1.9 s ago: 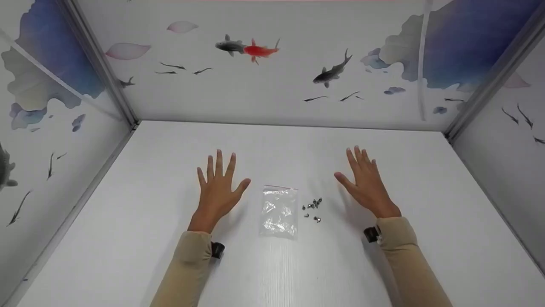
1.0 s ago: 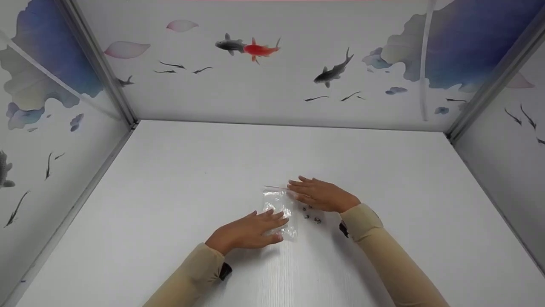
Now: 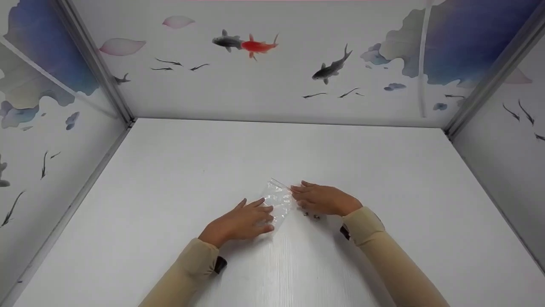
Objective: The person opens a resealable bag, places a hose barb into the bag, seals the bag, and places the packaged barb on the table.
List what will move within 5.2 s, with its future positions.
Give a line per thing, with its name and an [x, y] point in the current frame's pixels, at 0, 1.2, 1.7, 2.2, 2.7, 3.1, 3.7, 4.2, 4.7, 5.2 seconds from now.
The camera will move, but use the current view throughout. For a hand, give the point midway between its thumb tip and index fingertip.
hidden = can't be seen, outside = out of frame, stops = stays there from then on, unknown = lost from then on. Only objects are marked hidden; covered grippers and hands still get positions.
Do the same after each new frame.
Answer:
clear resealable plastic bag: [276, 203] [270, 198] [270, 199] [277, 200] [254, 194] stops
left hand: [278, 224] [261, 208] [263, 204] [281, 195] [288, 197] [288, 199] stops
right hand: [299, 197] [297, 215] [296, 213] [301, 193] [298, 192] [295, 197] stops

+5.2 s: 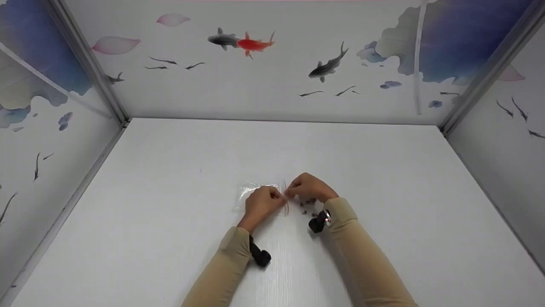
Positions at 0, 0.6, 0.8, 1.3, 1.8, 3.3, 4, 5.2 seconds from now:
clear resealable plastic bag: [250, 194] [249, 194] [249, 194] [249, 194] [280, 198] [277, 202] [280, 201] [281, 199]
left hand: [288, 201] [286, 200] [286, 199] [287, 195] [284, 193] [269, 199] [278, 193] [289, 197]
right hand: [291, 195] [293, 197] [295, 196] [296, 195] [297, 195] [302, 199] [300, 197] [311, 193]

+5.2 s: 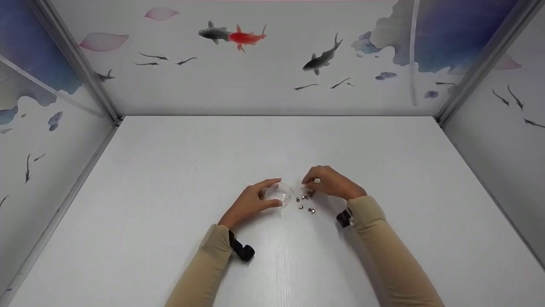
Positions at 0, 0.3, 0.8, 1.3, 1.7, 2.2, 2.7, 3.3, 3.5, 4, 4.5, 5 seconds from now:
small metal hose barb: hidden hidden [314, 193] [314, 193] [313, 192] [307, 186] [298, 186] [285, 187] [283, 186] [274, 197] stops
right hand: [308, 187] [316, 189] [317, 195] [318, 194] [317, 192] [312, 187] [302, 185] [289, 188] [288, 188] [290, 188] [301, 190] [313, 193]

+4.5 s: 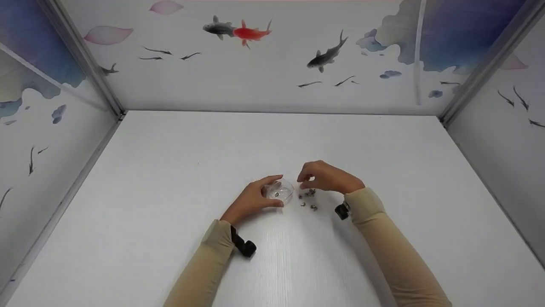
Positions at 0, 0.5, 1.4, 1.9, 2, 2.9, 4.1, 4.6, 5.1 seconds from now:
small metal hose barb: [313, 191] [313, 191] [312, 191] [312, 190] [311, 190] [307, 187] [287, 187] [282, 198] [284, 198]
right hand: [304, 187] [316, 190] [316, 194] [317, 194] [318, 193] [312, 188] [291, 187] [291, 187] [299, 187]

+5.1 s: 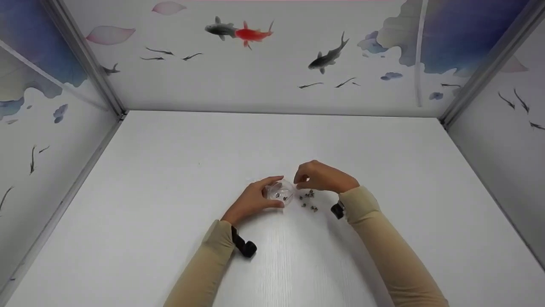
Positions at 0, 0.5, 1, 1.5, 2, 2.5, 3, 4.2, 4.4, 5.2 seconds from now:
small metal hose barb: [311, 193] [311, 193] [310, 193] [309, 193] [309, 193] [308, 192] [301, 187] [280, 196] stops
right hand: [300, 188] [310, 189] [314, 192] [314, 194] [313, 194] [312, 192] [306, 188] [293, 187] [296, 188] [305, 197]

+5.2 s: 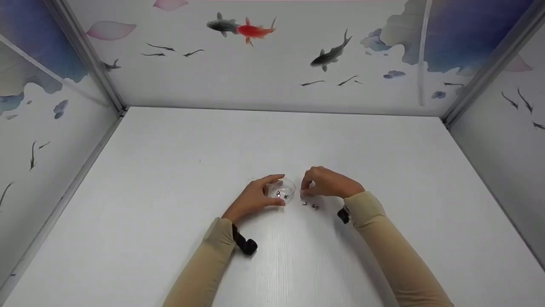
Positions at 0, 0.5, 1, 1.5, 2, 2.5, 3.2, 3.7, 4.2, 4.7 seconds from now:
small metal hose barb: [301, 197] [301, 197] [301, 196] [302, 196] [301, 193] [299, 187] [288, 185] [283, 197] stops
right hand: [306, 195] [305, 199] [305, 198] [306, 197] [306, 193] [304, 188] [294, 187] [294, 187] [302, 189] [311, 193]

